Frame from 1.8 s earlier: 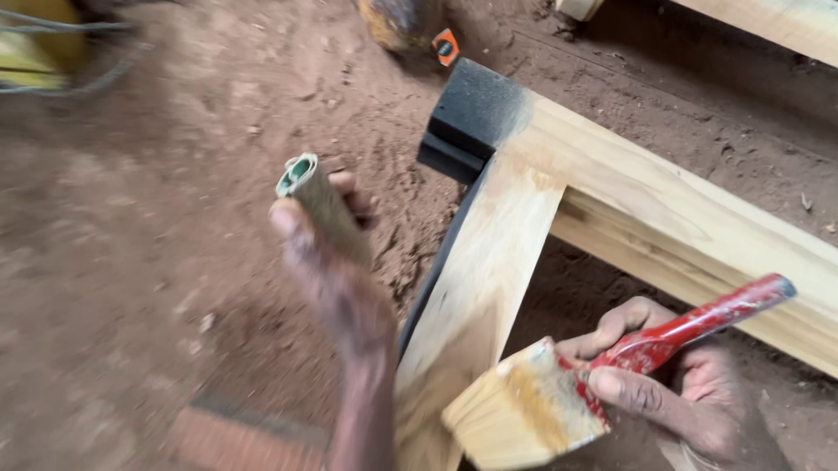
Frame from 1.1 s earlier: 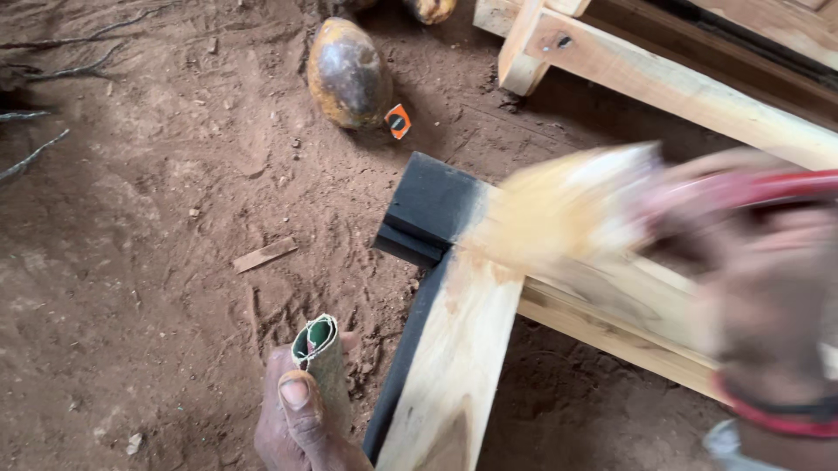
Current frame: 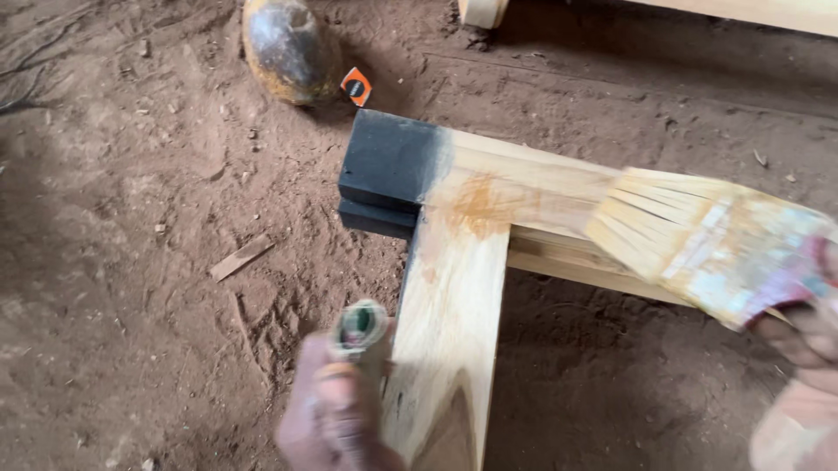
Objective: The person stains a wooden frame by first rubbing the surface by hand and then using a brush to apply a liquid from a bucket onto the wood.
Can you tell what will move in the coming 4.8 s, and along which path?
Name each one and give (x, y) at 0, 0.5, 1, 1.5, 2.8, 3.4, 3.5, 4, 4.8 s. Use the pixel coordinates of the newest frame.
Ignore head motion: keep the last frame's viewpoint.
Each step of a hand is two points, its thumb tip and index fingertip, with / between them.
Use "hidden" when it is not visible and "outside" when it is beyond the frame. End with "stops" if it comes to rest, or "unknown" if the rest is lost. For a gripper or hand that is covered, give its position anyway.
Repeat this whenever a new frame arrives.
red-handled paintbrush: (779, 268) (486, 338) (462, 267) (529, 163) (544, 269) (479, 168) (463, 253) (504, 103) (543, 158)
rolled sandpaper: (363, 351) (350, 354) (305, 360) (304, 355) (295, 351) (287, 348) stops
left hand: (324, 389)/(372, 345) (319, 377)/(361, 363) (268, 408)/(333, 376) (269, 396)/(335, 378) (255, 400)/(327, 369) (253, 389)/(320, 370) (254, 396)/(326, 356) (244, 396)/(318, 372) (251, 398)/(325, 370)
right hand: (709, 255)/(704, 231) (551, 290)/(544, 283) (486, 253)/(469, 238) (548, 129)/(553, 129) (504, 248)/(516, 275) (557, 74)/(568, 106) (441, 259)/(454, 275) (496, 97)/(501, 102) (517, 145)/(527, 153)

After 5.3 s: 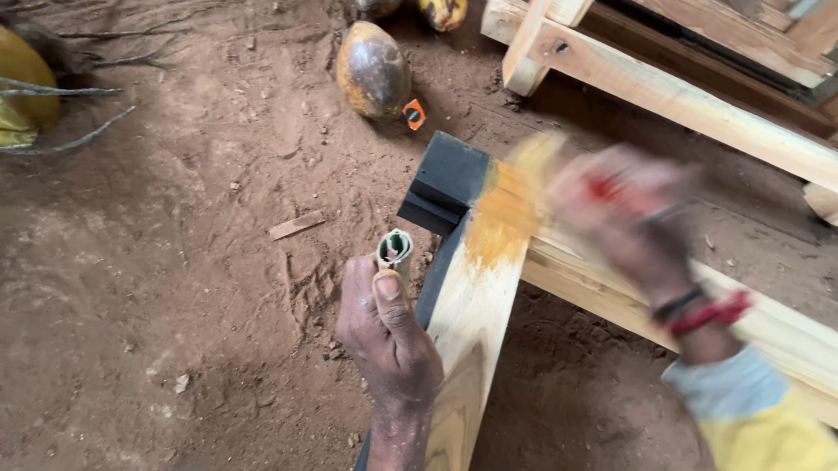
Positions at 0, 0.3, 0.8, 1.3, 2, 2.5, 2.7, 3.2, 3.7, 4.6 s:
red-handled paintbrush: (587, 183) (557, 325) (532, 252) (627, 120) (650, 217) (572, 149) (657, 234) outside outside outside
rolled sandpaper: (394, 259) (385, 263) (387, 258) (381, 258) (430, 259) (445, 268) (449, 266) (467, 273) outside outside
left hand: (380, 280)/(407, 290) (370, 284)/(404, 274) (373, 281)/(402, 282) (374, 286)/(400, 268) (419, 276)/(430, 272) (439, 285)/(443, 269) (449, 284)/(446, 270) (465, 290)/(456, 277) outside outside
right hand: (564, 176)/(558, 187) (554, 339)/(536, 326) (522, 248)/(516, 250) (615, 95)/(605, 115) (651, 212)/(658, 218) (567, 158)/(567, 176) (652, 220)/(655, 229) unknown

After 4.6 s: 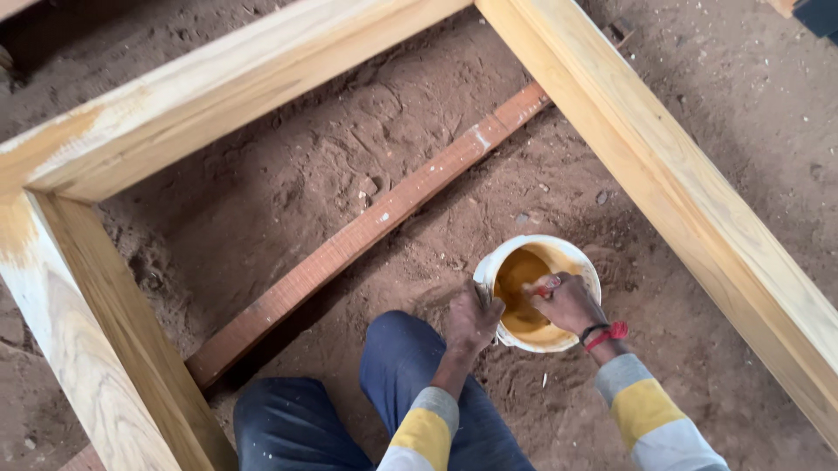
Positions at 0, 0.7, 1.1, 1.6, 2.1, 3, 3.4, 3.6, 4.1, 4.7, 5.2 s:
red-handled paintbrush: (537, 290) (429, 187) (361, 142) (337, 115) (379, 122) (336, 153) (375, 138) (365, 134) (48, 244) outside outside
rolled sandpaper: (481, 296) (370, 222) (301, 203) (288, 207) (146, 282) (117, 311) (120, 313) (123, 314) (54, 345) (23, 361) outside
white plastic bucket of stain: (537, 294) (435, 179) (338, 148) (314, 153) (321, 157) stops
left hand: (500, 301)/(483, 288) (386, 208)/(389, 214) (305, 185)/(303, 182) (290, 184)/(284, 188) (159, 270)/(144, 262) (130, 309)/(97, 309) (141, 312)/(108, 309) (138, 319)/(104, 315) (65, 343)/(47, 340) (28, 361)/(16, 356) outside
right hand: (533, 295)/(529, 285) (425, 193)/(425, 186) (356, 137)/(357, 141) (334, 120)/(336, 122) (383, 119)/(385, 115) (324, 155)/(329, 148) (380, 131)/(384, 127) (369, 124)/(368, 123) (30, 239)/(43, 216) outside outside

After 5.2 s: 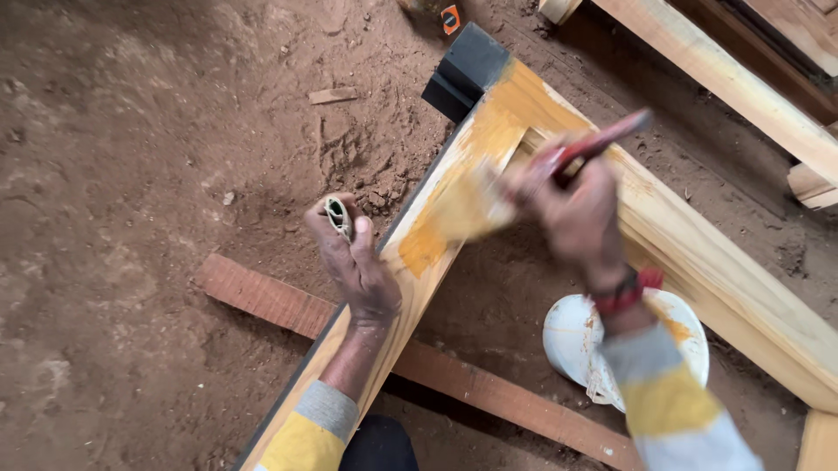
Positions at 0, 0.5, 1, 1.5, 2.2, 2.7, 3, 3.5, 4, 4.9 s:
red-handled paintbrush: (530, 177) (768, 324) (660, 333) (676, 339) (670, 339) (666, 332) (679, 362) (689, 363) (697, 365) (828, 418)
rolled sandpaper: (339, 220) (376, 213) (422, 198) (429, 195) (417, 190) (410, 187) (412, 187) (414, 186) (414, 187) (405, 184)
left hand: (359, 220)/(350, 203) (399, 215)/(379, 194) (443, 209)/(422, 181) (453, 207)/(433, 178) (439, 200)/(426, 170) (432, 197)/(417, 167) (434, 196)/(420, 167) (436, 196)/(422, 169) (435, 200)/(422, 171) (428, 201)/(415, 171)
right hand: (522, 168)/(540, 162) (807, 323)/(792, 321) (648, 328)/(647, 321) (665, 328)/(666, 319) (661, 329)/(662, 323) (657, 328)/(659, 321) (668, 352)/(670, 351) (675, 359)/(676, 354) (701, 363)/(703, 356) outside

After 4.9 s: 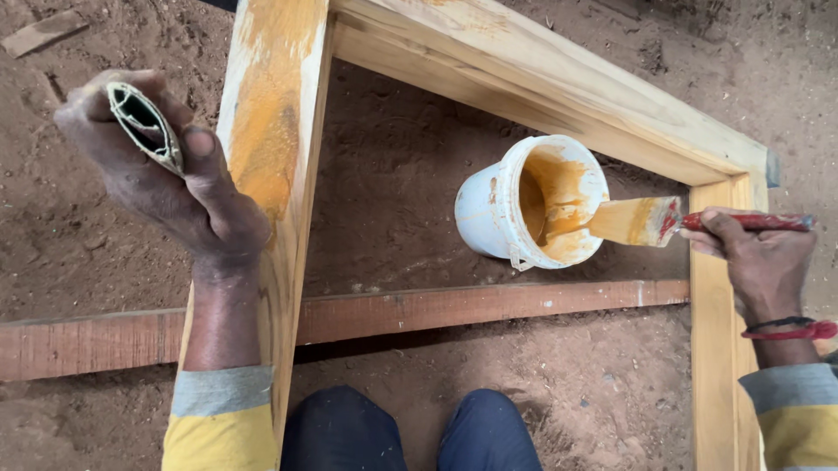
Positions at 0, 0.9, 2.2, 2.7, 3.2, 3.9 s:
red-handled paintbrush: (687, 222) (693, 247) (639, 231) (275, 200) (201, 267) outside
rolled sandpaper: (147, 130) (156, 126) (53, 120) outside outside outside
left hand: (193, 146)/(166, 101) (200, 154)/(164, 94) (89, 119)/(69, 91) outside outside outside
right hand: (712, 214)/(707, 222) (715, 265)/(691, 253) (660, 237)/(643, 224) (282, 162)/(287, 144) (225, 250)/(176, 233) outside

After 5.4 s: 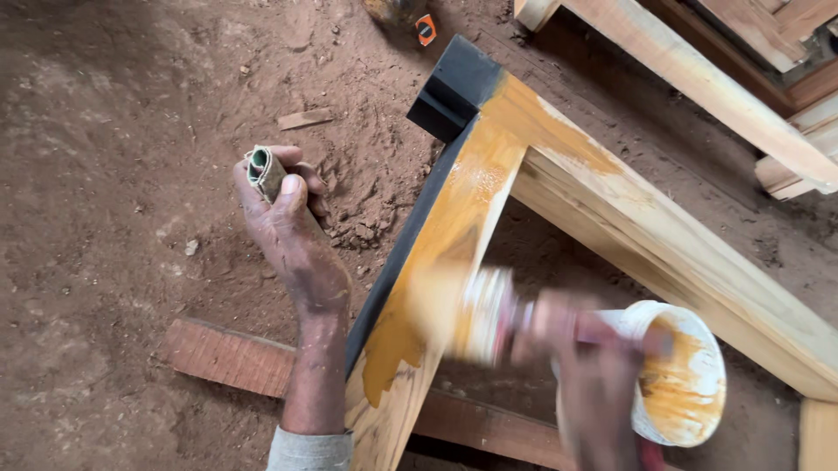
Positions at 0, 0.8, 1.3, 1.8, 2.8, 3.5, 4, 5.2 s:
red-handled paintbrush: (524, 321) (548, 376) (615, 175) (595, 161) (693, 186) (662, 199) (615, 124) (657, 170)
rolled sandpaper: (270, 178) (285, 174) (287, 170) (306, 186) (505, 291) (553, 279) (545, 277) (520, 270)
left hand: (295, 180)/(292, 155) (313, 178)/(313, 162) (315, 177)/(316, 165) (330, 190)/(326, 169) (511, 299)/(498, 260) (555, 290)/(544, 259) (547, 283)/(535, 252) (519, 277)/(506, 250)
right hand: (555, 309)/(549, 313) (566, 365)/(569, 350) (618, 177)/(620, 188) (610, 145)/(621, 158) (698, 175)/(691, 180) (684, 197)/(679, 192) (617, 129)/(619, 127) (654, 169)/(657, 154)

